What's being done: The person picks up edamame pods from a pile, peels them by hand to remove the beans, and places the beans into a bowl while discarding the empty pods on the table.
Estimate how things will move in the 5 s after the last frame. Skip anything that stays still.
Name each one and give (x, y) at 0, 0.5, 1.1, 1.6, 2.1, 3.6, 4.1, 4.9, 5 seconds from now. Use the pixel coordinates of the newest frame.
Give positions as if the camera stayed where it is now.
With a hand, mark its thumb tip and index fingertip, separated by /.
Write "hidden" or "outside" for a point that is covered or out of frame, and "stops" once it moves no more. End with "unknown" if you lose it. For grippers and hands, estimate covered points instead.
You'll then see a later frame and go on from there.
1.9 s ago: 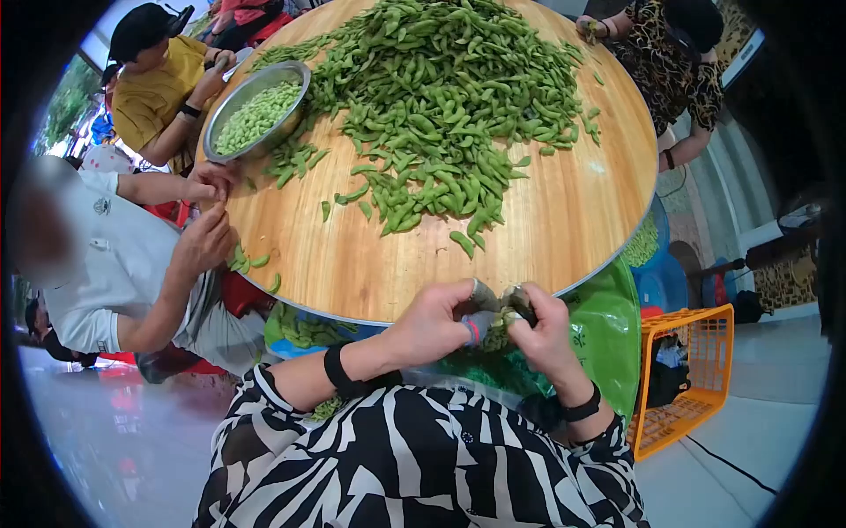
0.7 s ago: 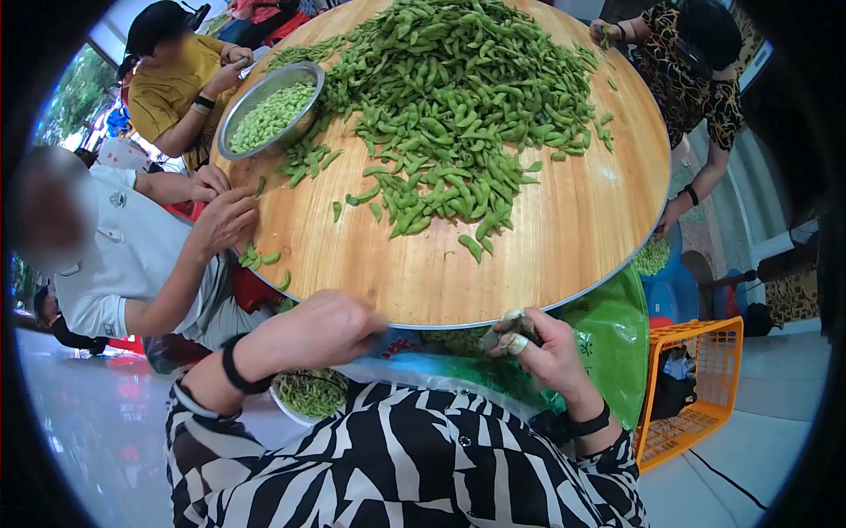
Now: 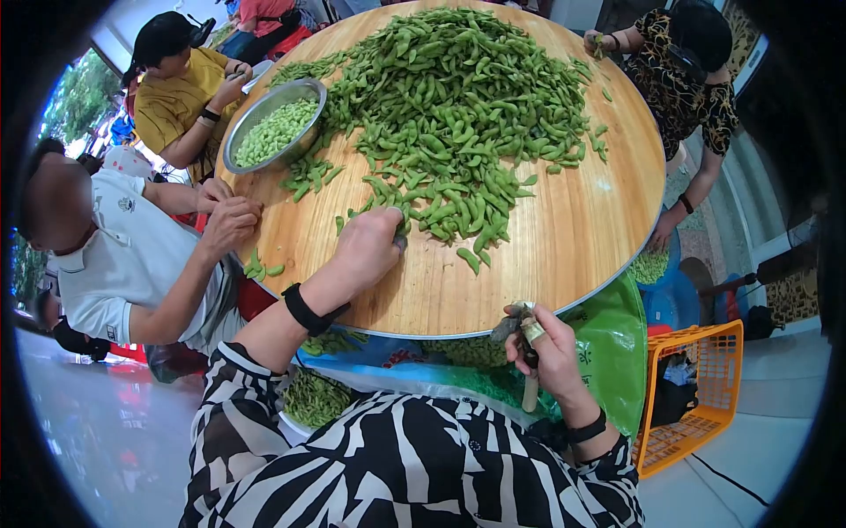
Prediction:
small knife with cream handle: (530, 366) (510, 359) (505, 361) (511, 363) (506, 359) (518, 320) (502, 352) stops
green edamame pod: hidden hidden (488, 286) (492, 297) (492, 287) (492, 309) (431, 357) hidden hidden
left hand: (397, 239)/(393, 226) (461, 282)/(457, 267) (474, 299)/(476, 282) (475, 306)/(474, 290) (473, 302)/(479, 280) (481, 318)/(489, 309) (412, 363)/(423, 350) (385, 231)/(382, 218) (387, 226)/(385, 214)
right hand: (528, 325)/(507, 311) (506, 313)/(483, 293) (510, 307)/(484, 284) (507, 315)/(483, 292) (506, 303)/(485, 284) (500, 322)/(504, 299) (496, 359)/(496, 342) (501, 321)/(479, 308) (501, 314)/(478, 296)

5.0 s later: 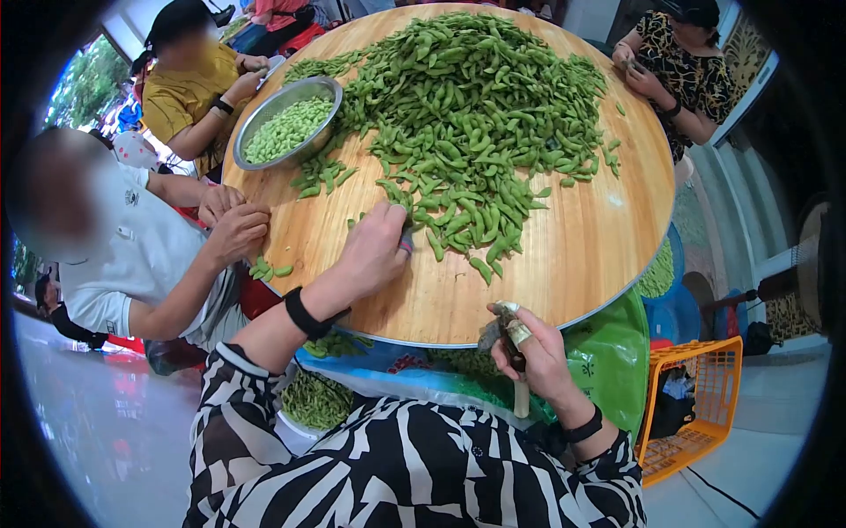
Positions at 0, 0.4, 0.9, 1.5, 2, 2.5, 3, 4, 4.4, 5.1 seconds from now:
small knife with cream handle: (517, 366) (513, 360) (515, 363) (521, 370) (519, 367) (524, 357) (522, 359) (552, 375) (557, 373) (537, 380)
green edamame pod: hidden (503, 288) (503, 295) (501, 312) (504, 298) (501, 321) (505, 324) (531, 323) hidden hidden
left hand: (402, 232)/(400, 221) (487, 291)/(494, 287) (488, 295)/(496, 285) (479, 300)/(499, 300) (484, 307)/(483, 310) (484, 313)/(486, 324) (492, 331)/(494, 315) (512, 350)/(524, 315) (521, 351)/(531, 333) (502, 331)/(502, 309)
right hand: (514, 327)/(492, 308) (517, 313)/(494, 287) (517, 320)/(495, 291) (524, 322)/(494, 298) (517, 318)/(494, 296) (512, 321)/(508, 318) (514, 323)/(509, 323) (555, 326)/(549, 325) (568, 331)/(549, 320) (539, 340)/(520, 316)

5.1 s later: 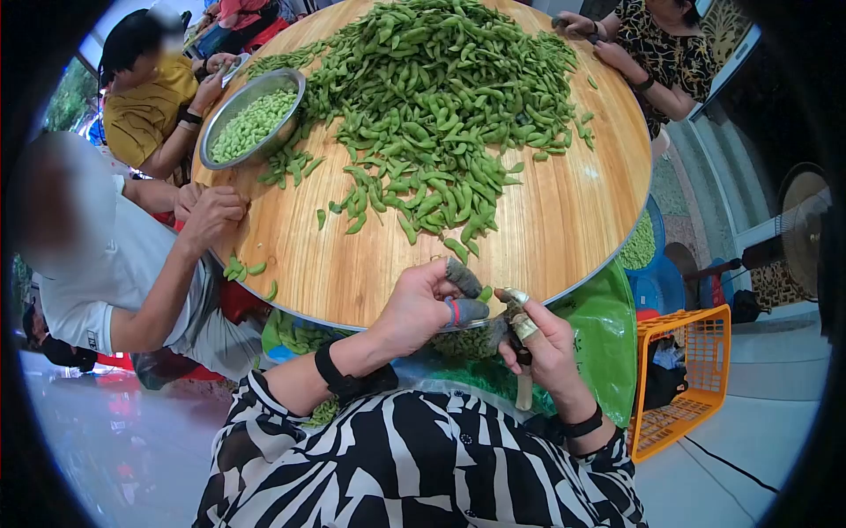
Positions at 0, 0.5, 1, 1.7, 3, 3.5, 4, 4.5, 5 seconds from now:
small knife with cream handle: (522, 359) (506, 358) (508, 359) (512, 338) (484, 324) (507, 344) (506, 347) (509, 348) (504, 355)
green edamame pod: (484, 294) (485, 298) (484, 301) (485, 332) hidden hidden hidden hidden hidden
left hand: (481, 311)/(480, 288) (476, 302)/(480, 291) (476, 302)/(480, 291) (472, 317)/(475, 324) (380, 250)/(387, 238) (443, 263)/(446, 259) (468, 288)/(481, 273) (456, 280)/(480, 271) (465, 297)/(473, 284)
right hand: (521, 318)/(500, 294) (502, 317)/(483, 289) (497, 321)/(481, 293) (496, 344)/(490, 320) (479, 338)/(472, 315) (505, 301)/(484, 275) (507, 302)/(482, 273) (502, 297)/(479, 274) (501, 299)/(471, 281)

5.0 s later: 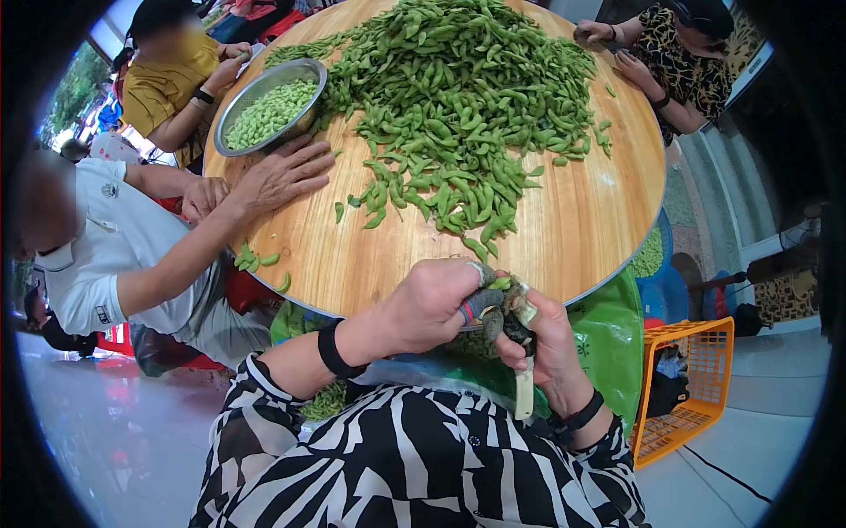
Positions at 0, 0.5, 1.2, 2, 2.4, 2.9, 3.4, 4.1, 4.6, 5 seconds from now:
small knife with cream handle: (524, 356) (532, 328) (511, 316) (511, 325) (523, 351) (521, 344) (524, 340) (512, 336) (516, 334) (533, 346)
green edamame pod: (500, 284) (509, 295) (453, 297) hidden hidden hidden hidden hidden hidden hidden
green edamame pod: hidden hidden hidden hidden hidden hidden hidden (502, 256) (499, 265) (512, 286)
left hand: (488, 297)/(497, 285) (497, 289)/(492, 303) (446, 302)/(449, 302) (334, 320)/(337, 304) (413, 187)/(417, 174) (419, 200)/(430, 187) (432, 206)/(433, 200) (493, 264)/(492, 242) (491, 272)/(487, 253) (497, 274)/(499, 268)
right hand: (524, 301)/(493, 281) (505, 305)/(513, 288) (507, 319)/(509, 304) (511, 333)/(499, 317) (521, 318)/(501, 305) (514, 299)/(491, 287) (524, 293)/(498, 275) (516, 288)/(497, 252) (514, 293)/(496, 256) (527, 302)/(505, 272)

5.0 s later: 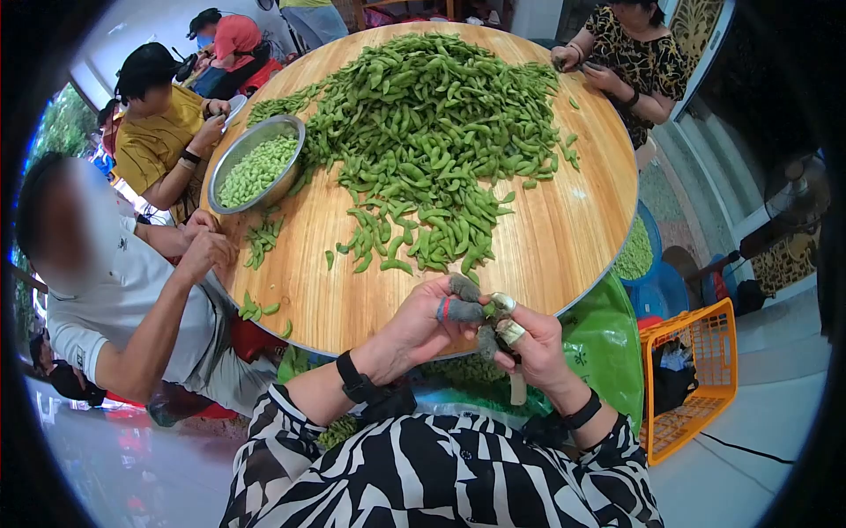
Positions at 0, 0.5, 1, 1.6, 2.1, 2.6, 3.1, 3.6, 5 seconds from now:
small knife with cream handle: (516, 362) (534, 378) (522, 370) (512, 351) (495, 359) (510, 366) (505, 366) (506, 366) (509, 376)
green edamame pod: (489, 309) (510, 326) (504, 316) (492, 347) hidden hidden hidden hidden hidden
green edamame pod: hidden hidden hidden hidden hidden hidden (480, 303) (482, 311) (484, 320)
left hand: (473, 300)/(475, 295) (504, 328)/(503, 316) (491, 322)/(496, 305) (478, 355)/(482, 341) (356, 346)/(357, 336) (401, 252)/(395, 237) (469, 316)/(473, 297) (464, 321)/(469, 305) (455, 338)/(463, 323)
right hand: (505, 322)/(481, 298) (528, 336)/(502, 317) (517, 331)/(500, 308) (497, 357)/(502, 335) (485, 374)/(482, 356) (503, 330)/(479, 314) (501, 318)/(475, 298) (497, 325)/(479, 300) (500, 331)/(478, 308)

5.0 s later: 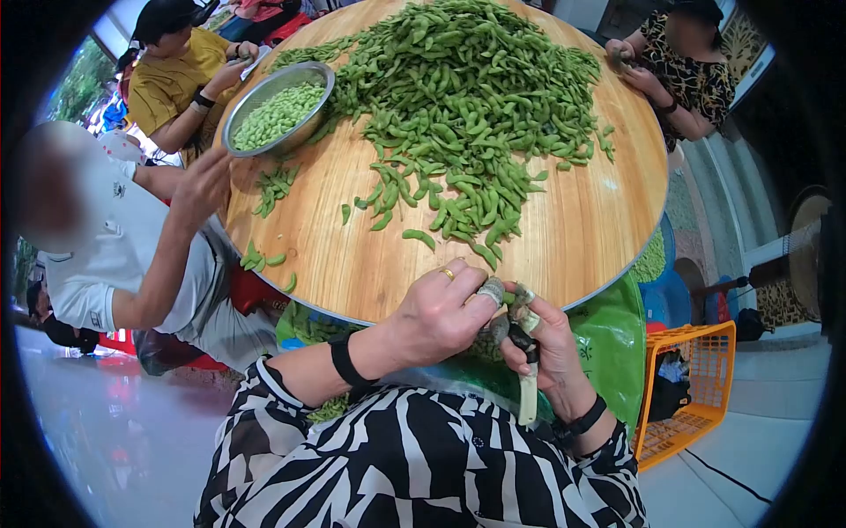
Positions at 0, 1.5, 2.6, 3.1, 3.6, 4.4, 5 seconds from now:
small knife with cream handle: (526, 362) (516, 359) (511, 343) (504, 340) (516, 342) stops
left hand: (476, 313)/(488, 299) (364, 366)/(359, 357) (408, 268)/(409, 255) (431, 222)/(429, 210) (417, 209)/(416, 198) (493, 278)/(502, 258) (485, 281)/(492, 266)
right hand: (524, 312)/(503, 285) (508, 367)/(511, 350) (511, 337)/(494, 321) (505, 335)/(490, 313) (516, 305)/(494, 276) (520, 292)/(504, 259) (521, 295)/(507, 260)

